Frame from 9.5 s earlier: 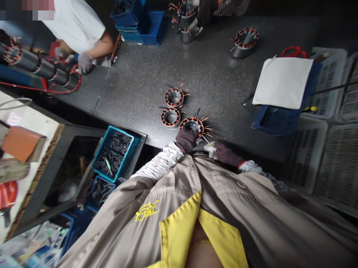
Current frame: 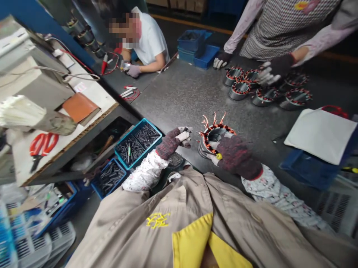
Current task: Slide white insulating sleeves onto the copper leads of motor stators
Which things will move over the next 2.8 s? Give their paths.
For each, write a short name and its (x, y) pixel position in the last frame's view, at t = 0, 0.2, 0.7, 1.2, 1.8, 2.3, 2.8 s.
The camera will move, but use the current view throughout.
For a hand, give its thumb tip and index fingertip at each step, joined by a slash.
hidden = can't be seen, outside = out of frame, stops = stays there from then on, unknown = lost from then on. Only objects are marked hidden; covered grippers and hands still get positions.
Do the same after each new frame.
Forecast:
yellow-handled pick tool: (218, 156) (217, 156) (217, 156) (217, 156) (213, 154) (224, 153) (220, 152)
thin black insulating sleeve: (190, 132) (196, 132) (197, 131) (197, 131) (196, 131) (199, 133) (200, 134)
left hand: (192, 135)/(191, 132) (197, 135)/(195, 133) (199, 133)/(195, 131) (203, 137)/(204, 134) (194, 128)/(193, 131) unknown

